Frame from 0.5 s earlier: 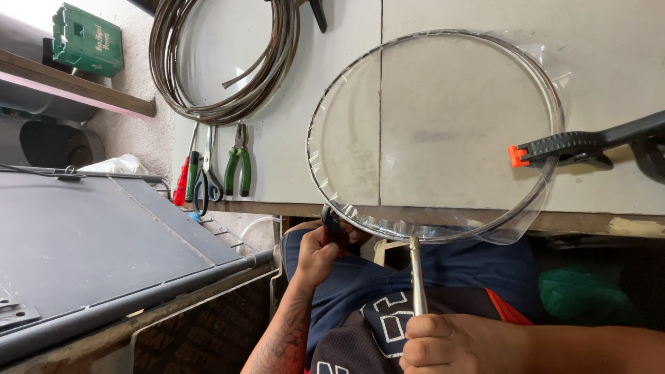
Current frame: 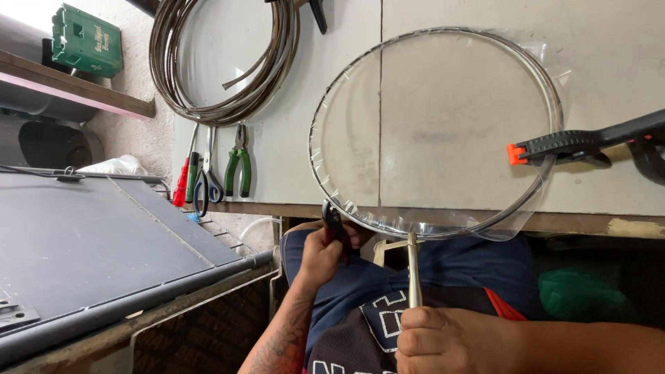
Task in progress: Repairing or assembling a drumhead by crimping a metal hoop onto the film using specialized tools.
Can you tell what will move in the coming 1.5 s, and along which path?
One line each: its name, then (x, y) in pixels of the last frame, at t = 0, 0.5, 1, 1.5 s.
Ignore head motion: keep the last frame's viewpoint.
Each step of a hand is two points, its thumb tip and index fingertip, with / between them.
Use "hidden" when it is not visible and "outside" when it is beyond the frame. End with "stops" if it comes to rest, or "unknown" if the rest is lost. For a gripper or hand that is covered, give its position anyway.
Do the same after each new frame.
silver locking pliers: (414, 273) (398, 263) (391, 259) (377, 258)
dark pliers with red handles: (334, 225) (362, 235) stops
black spring clamp with orange tips: (580, 144) (572, 142) (568, 145) (559, 156)
left hand: (340, 245)/(353, 235) (367, 253)/(381, 236) (364, 250)/(378, 236) (364, 251)/(374, 244)
right hand: (407, 359)/(408, 369) (373, 362)/(394, 359) (369, 357)/(371, 359) (352, 349)/(353, 352)

